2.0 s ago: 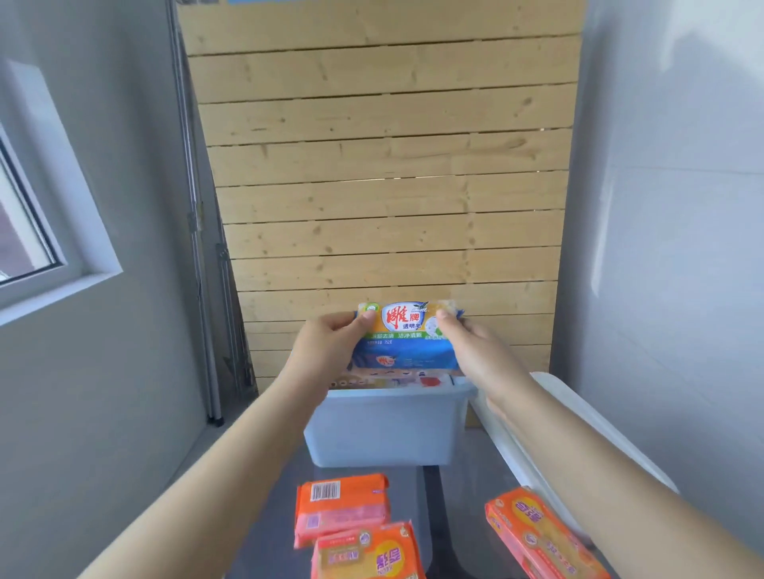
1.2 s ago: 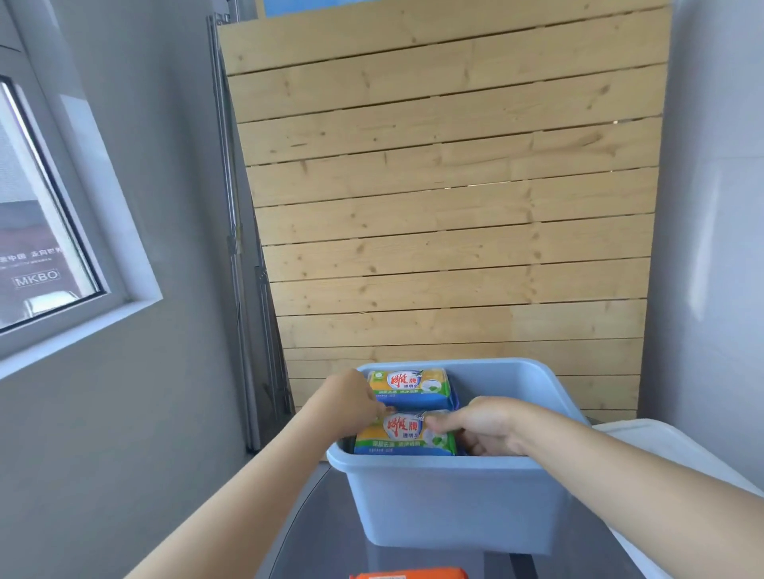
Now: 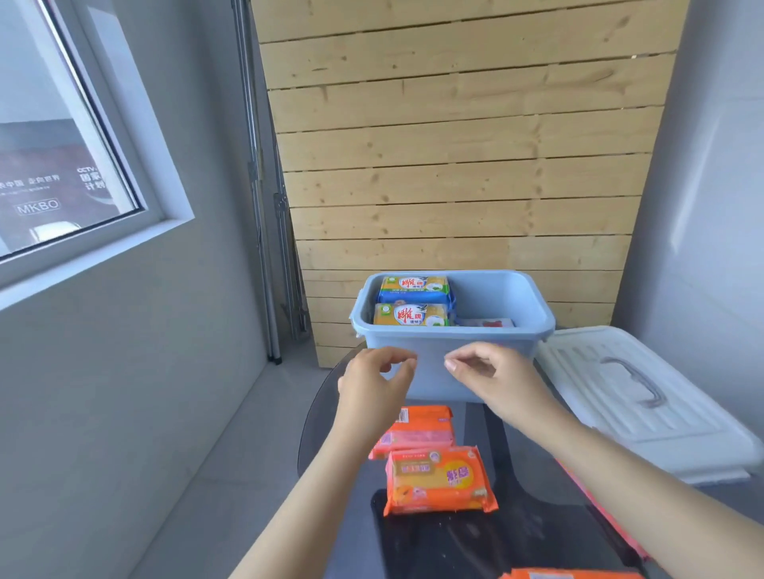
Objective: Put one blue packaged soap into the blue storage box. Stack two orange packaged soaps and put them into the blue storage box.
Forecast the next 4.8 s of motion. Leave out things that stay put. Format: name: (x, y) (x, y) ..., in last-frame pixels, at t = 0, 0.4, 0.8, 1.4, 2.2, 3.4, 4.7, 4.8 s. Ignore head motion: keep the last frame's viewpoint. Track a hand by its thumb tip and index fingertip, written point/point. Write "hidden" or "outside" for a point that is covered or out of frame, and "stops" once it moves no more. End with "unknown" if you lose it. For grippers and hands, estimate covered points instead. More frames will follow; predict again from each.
orange soap pack with yellow label: (438, 480) (439, 485) (423, 430) (412, 423) (494, 273) (489, 301) stops
orange soap pack with barcode: (418, 429) (418, 429) (418, 429) (413, 458) (490, 309) (488, 330) (493, 324) (493, 324)
left hand: (410, 357)/(420, 356) (423, 467)/(390, 467) (397, 425)/(381, 410) (384, 424)/(393, 422) (460, 280)/(465, 284) (467, 314)/(465, 292) (557, 394)/(565, 380) (565, 425)/(566, 404)
right hand: (446, 362)/(443, 363) (458, 460)/(471, 467) (448, 420)/(448, 422) (434, 415)/(436, 413) (514, 269)/(512, 265) (495, 297)/(492, 283) (584, 411)/(574, 393) (592, 452)/(590, 428)

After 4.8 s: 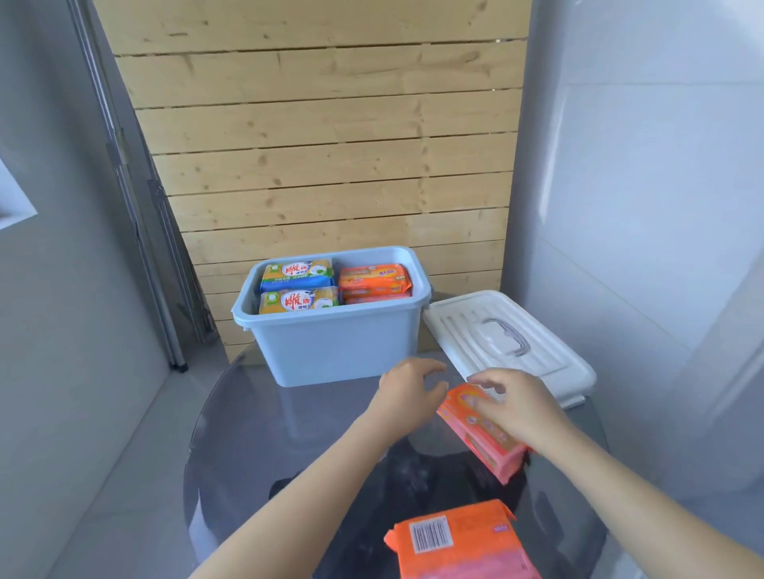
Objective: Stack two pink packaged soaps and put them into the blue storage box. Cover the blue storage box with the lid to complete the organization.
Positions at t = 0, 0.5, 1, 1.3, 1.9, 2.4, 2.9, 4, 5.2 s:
pink-orange soap pack with yellow label: (482, 431) (473, 425) (455, 517) (460, 523) (457, 513) (412, 318) (377, 275) (383, 303) (372, 299)
pink-orange soap pack with barcode: (460, 546) (460, 546) (460, 546) (460, 546) (456, 536) (414, 351) (385, 310) hidden hidden
left hand: (443, 380)/(445, 362) (442, 401)/(438, 389) (430, 511)/(421, 498) outside/(443, 476) outside/(445, 473) (382, 356)/(401, 280) (354, 297)/(368, 253) (363, 294)/(377, 284) (477, 356)/(474, 338)
right hand: (465, 400)/(465, 380) (480, 451)/(469, 394) (494, 568)/(442, 483) outside/(446, 493) (496, 571)/(446, 486) (446, 351)/(406, 282) (396, 288)/(368, 251) (392, 297)/(375, 285) (522, 371)/(530, 352)

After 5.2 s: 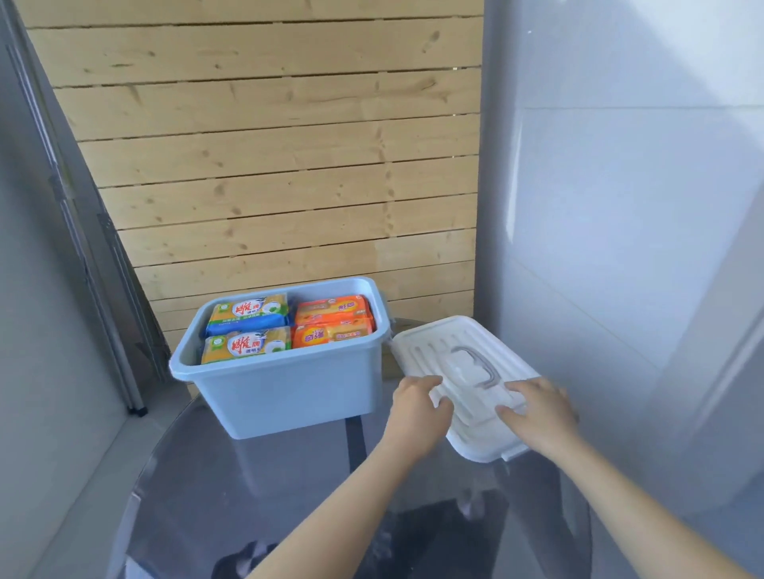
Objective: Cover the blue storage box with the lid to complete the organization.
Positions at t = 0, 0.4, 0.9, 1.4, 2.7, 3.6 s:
white box lid with handle: (469, 378) (480, 375) (496, 297) (313, 271) (305, 324) (306, 323)
left hand: (445, 394)/(443, 372) (465, 394)/(435, 374) (471, 322)/(450, 293) (293, 329)/(284, 315) (202, 336)/(191, 342) (212, 323)/(204, 331)
right hand: (495, 405)/(503, 383) (501, 406)/(539, 368) (519, 356)/(551, 327) (382, 321)/(420, 290) (364, 289)/(376, 275) (361, 294)/(397, 271)

